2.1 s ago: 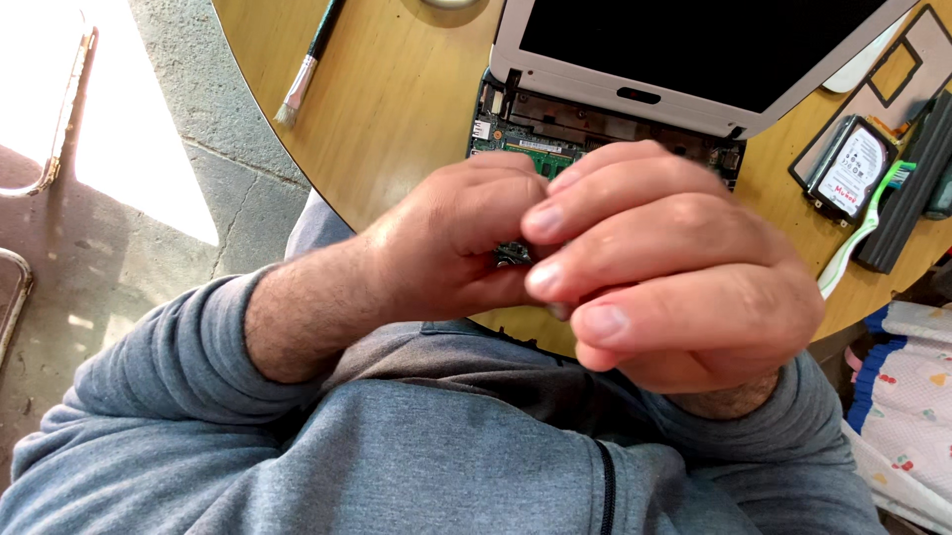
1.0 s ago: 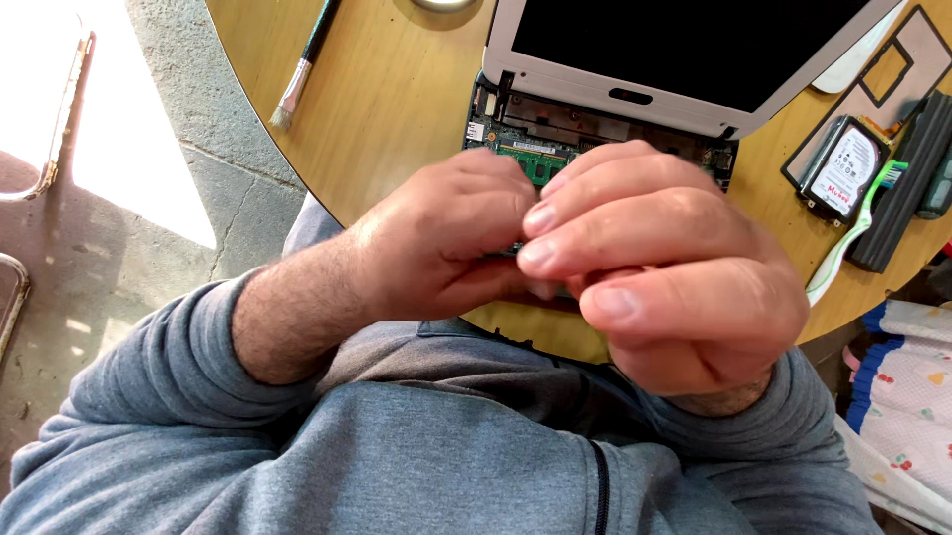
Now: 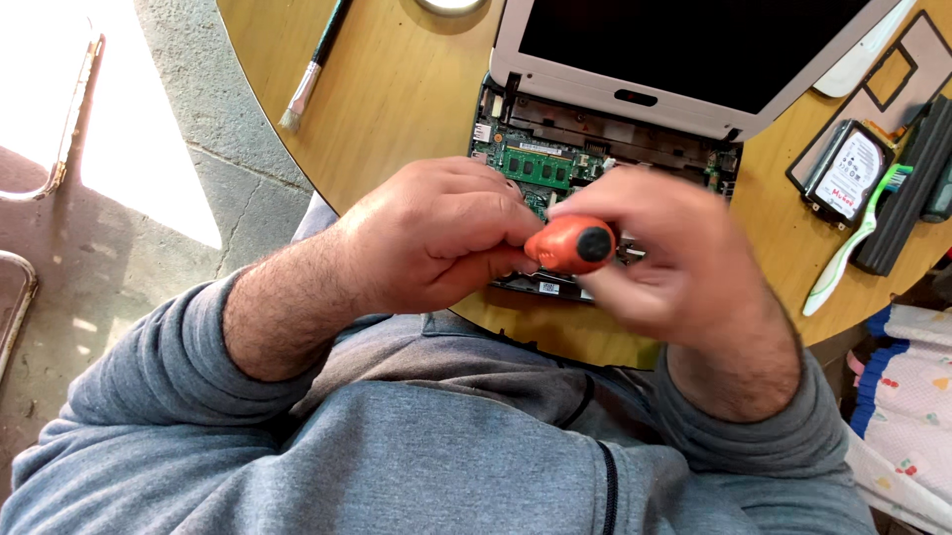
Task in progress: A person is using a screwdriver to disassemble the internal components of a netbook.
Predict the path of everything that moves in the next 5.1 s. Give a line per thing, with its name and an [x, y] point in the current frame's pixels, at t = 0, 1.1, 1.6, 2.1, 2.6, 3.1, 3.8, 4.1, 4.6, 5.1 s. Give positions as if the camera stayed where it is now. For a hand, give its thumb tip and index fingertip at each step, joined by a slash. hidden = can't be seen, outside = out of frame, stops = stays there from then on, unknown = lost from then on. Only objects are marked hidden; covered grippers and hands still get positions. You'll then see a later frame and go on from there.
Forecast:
orange-handled screwdriver: [558, 245] [504, 220] [508, 225] [511, 226] [515, 231] [486, 223] [462, 215] [412, 153] [422, 137] [416, 120]
left hand: [532, 256]/[539, 247] [506, 253]/[517, 252] [510, 246]/[515, 255] [512, 247]/[514, 259] [515, 250]/[520, 254] [511, 255]/[528, 246] [517, 239]/[534, 233] [484, 200]/[496, 191] [476, 175]/[482, 170] [465, 156]/[467, 154]
right hand: [589, 257]/[552, 231] [526, 253]/[538, 251] [526, 250]/[529, 249] [528, 252]/[525, 246] [523, 250]/[530, 244] [513, 257]/[515, 243] [516, 241]/[526, 241] [561, 227]/[558, 223] [787, 288]/[783, 272] [752, 284]/[761, 266]

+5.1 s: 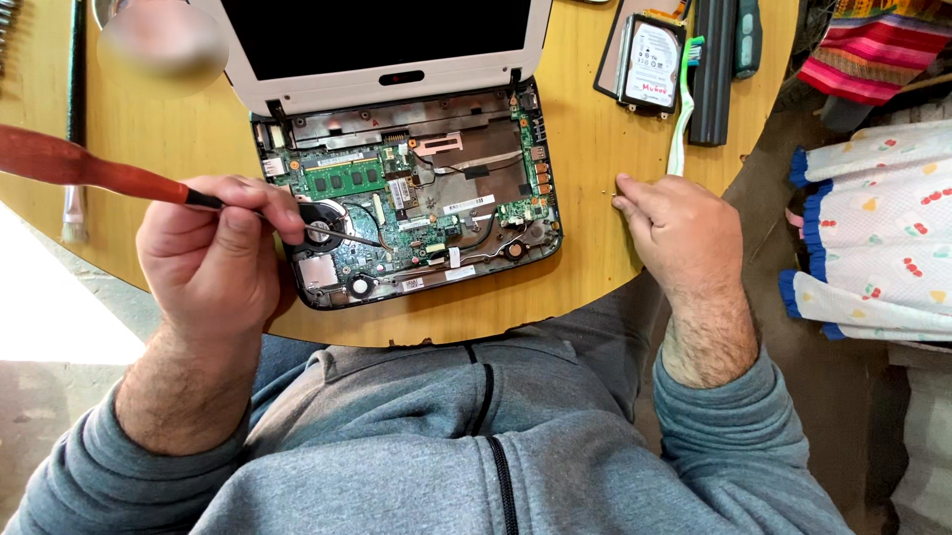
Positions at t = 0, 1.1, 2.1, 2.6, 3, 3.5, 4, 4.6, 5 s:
orange-handled screwdriver: [171, 192] [373, 322] [273, 116] [164, 103] [249, 106] [292, 115] [258, 99] [286, 92] [264, 88]
left hand: [247, 205]/[252, 201] [307, 228]/[278, 145] [289, 193]/[281, 158] [295, 196]/[284, 156] [270, 167]/[288, 104] [322, 148]/[283, 148] [317, 139]/[276, 145] [317, 138]/[285, 141] [281, 136]/[291, 136]

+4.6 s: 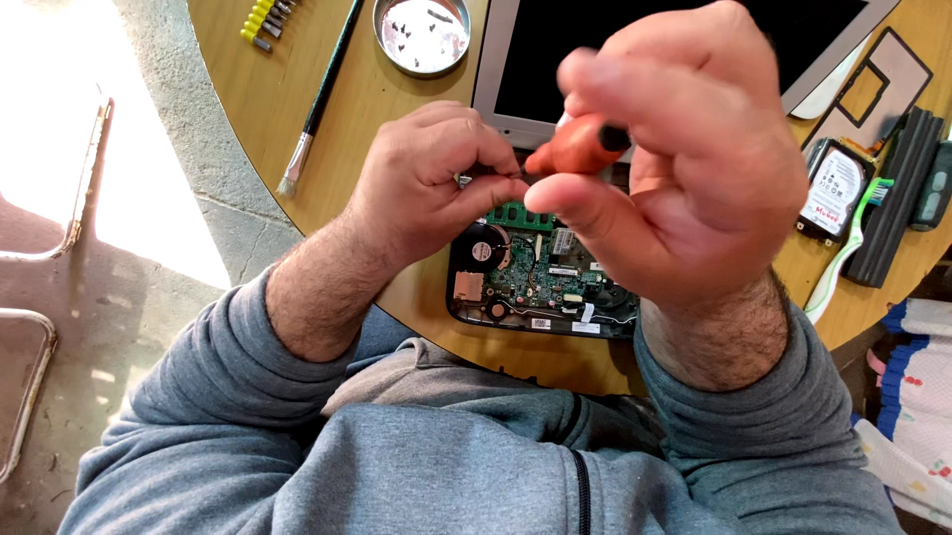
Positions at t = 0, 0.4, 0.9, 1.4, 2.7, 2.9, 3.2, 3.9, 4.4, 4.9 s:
orange-handled screwdriver: [562, 152] [551, 146] [550, 135] [359, 126] [328, 153] [343, 147] [346, 147] [339, 136] [348, 143] [345, 143]
left hand: [535, 181]/[506, 175] [514, 174]/[516, 174] [521, 178]/[505, 173] [479, 170]/[473, 164] [439, 192]/[435, 188] [433, 187]/[428, 181] [438, 187]/[432, 182] [424, 180]/[425, 171] stops
right hand: [545, 189]/[586, 75] [581, 166]/[571, 86] [648, 163]/[636, 21] [504, 193]/[495, 147] [791, 301]/[807, 303] [808, 333]/[826, 330] [785, 314]/[810, 316] [798, 326]/[809, 312] [760, 315]/[760, 306] [758, 309]/[756, 306]

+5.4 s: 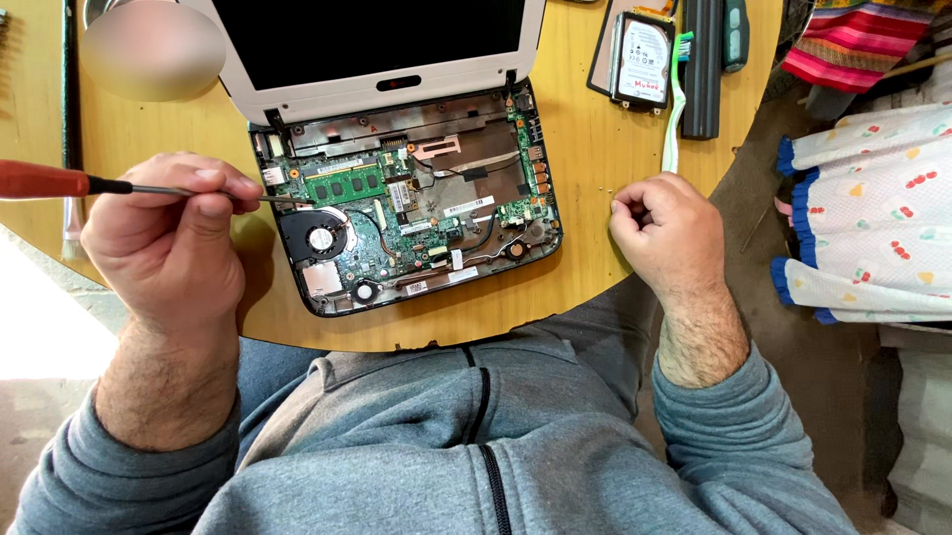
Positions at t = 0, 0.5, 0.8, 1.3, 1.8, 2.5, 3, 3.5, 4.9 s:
orange-handled screwdriver: [89, 184] [94, 185] [95, 183] [97, 182] [98, 179] [98, 183] [98, 186] [97, 186] [202, 351]
left hand: [215, 190]/[216, 184] [218, 192]/[221, 184] [219, 193]/[221, 184] [220, 192]/[222, 184] [218, 187]/[222, 182] [220, 192]/[222, 184] [220, 195]/[223, 186] [222, 194]/[223, 185] [170, 401]/[299, 257]
right hand: [627, 208]/[621, 209] [626, 200]/[623, 204] [620, 205]/[619, 206] [650, 202]/[645, 194] [619, 210]/[620, 205] [643, 216]/[637, 217] [625, 196]/[623, 189] [615, 215]/[615, 210] [572, 248]/[578, 222]

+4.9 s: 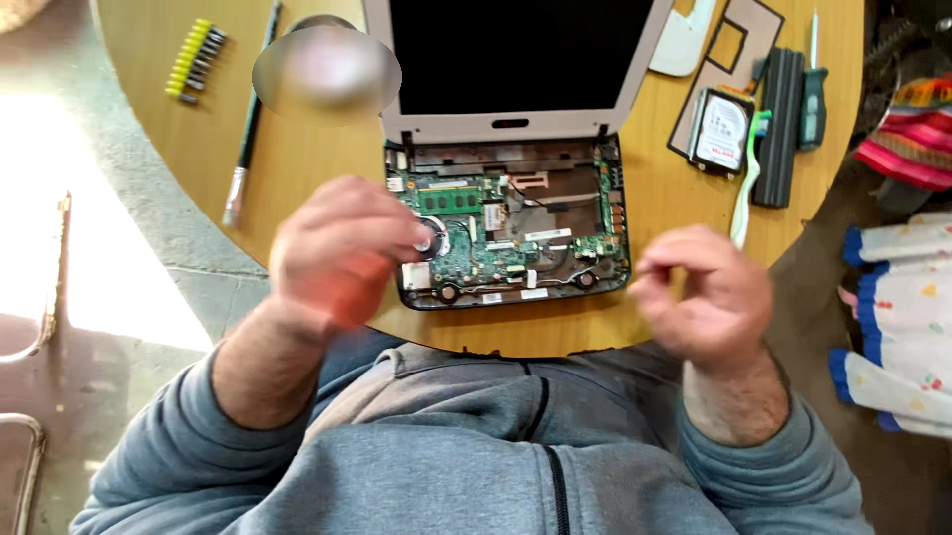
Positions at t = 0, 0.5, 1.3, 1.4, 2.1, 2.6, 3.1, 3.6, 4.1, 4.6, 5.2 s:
orange-handled screwdriver: [350, 297] [517, 251] [518, 238] [517, 237] [508, 255] [493, 285] [515, 247] [507, 254] [516, 244] [519, 228] [525, 224]
left hand: [335, 324]/[421, 243] [398, 186]/[325, 85] [404, 200]/[382, 123] [405, 200]/[384, 125] [416, 187]/[394, 110] [421, 176]/[385, 153] [407, 194]/[393, 127] [402, 182]/[386, 139] [397, 197]/[386, 152] [394, 181]/[387, 154] [397, 188]/[384, 161]
right hand: [639, 279]/[647, 257] [474, 256]/[441, 203] [458, 201]/[477, 210] [456, 204]/[474, 211] [453, 208]/[474, 221] [448, 226]/[450, 242] [451, 205]/[471, 220] [447, 206]/[464, 220] [450, 204]/[472, 218] [449, 195]/[474, 209] [454, 195]/[480, 208]

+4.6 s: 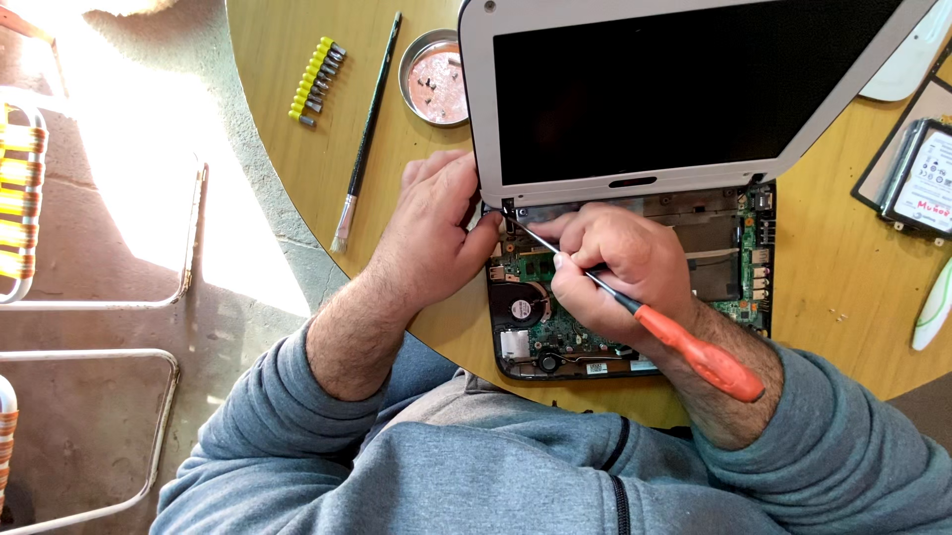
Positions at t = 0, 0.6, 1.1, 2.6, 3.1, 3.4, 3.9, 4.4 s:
orange-handled screwdriver: [635, 308] [643, 304] [696, 327] [632, 335] [623, 344] [631, 344] [626, 327] [615, 334]
left hand: [492, 220]/[488, 193] [494, 227]/[484, 202] [501, 232]/[473, 226] [505, 245]/[487, 169] [511, 238]/[485, 175] [512, 241]/[485, 175] [506, 230]/[486, 170] [505, 228]/[487, 172]
right hand: [554, 255]/[582, 277] [560, 258]/[589, 277] [665, 318]/[593, 267] [558, 275]/[577, 290] [556, 270]/[576, 294] [557, 271]/[577, 292] [550, 264]/[569, 276] [551, 261]/[569, 280]

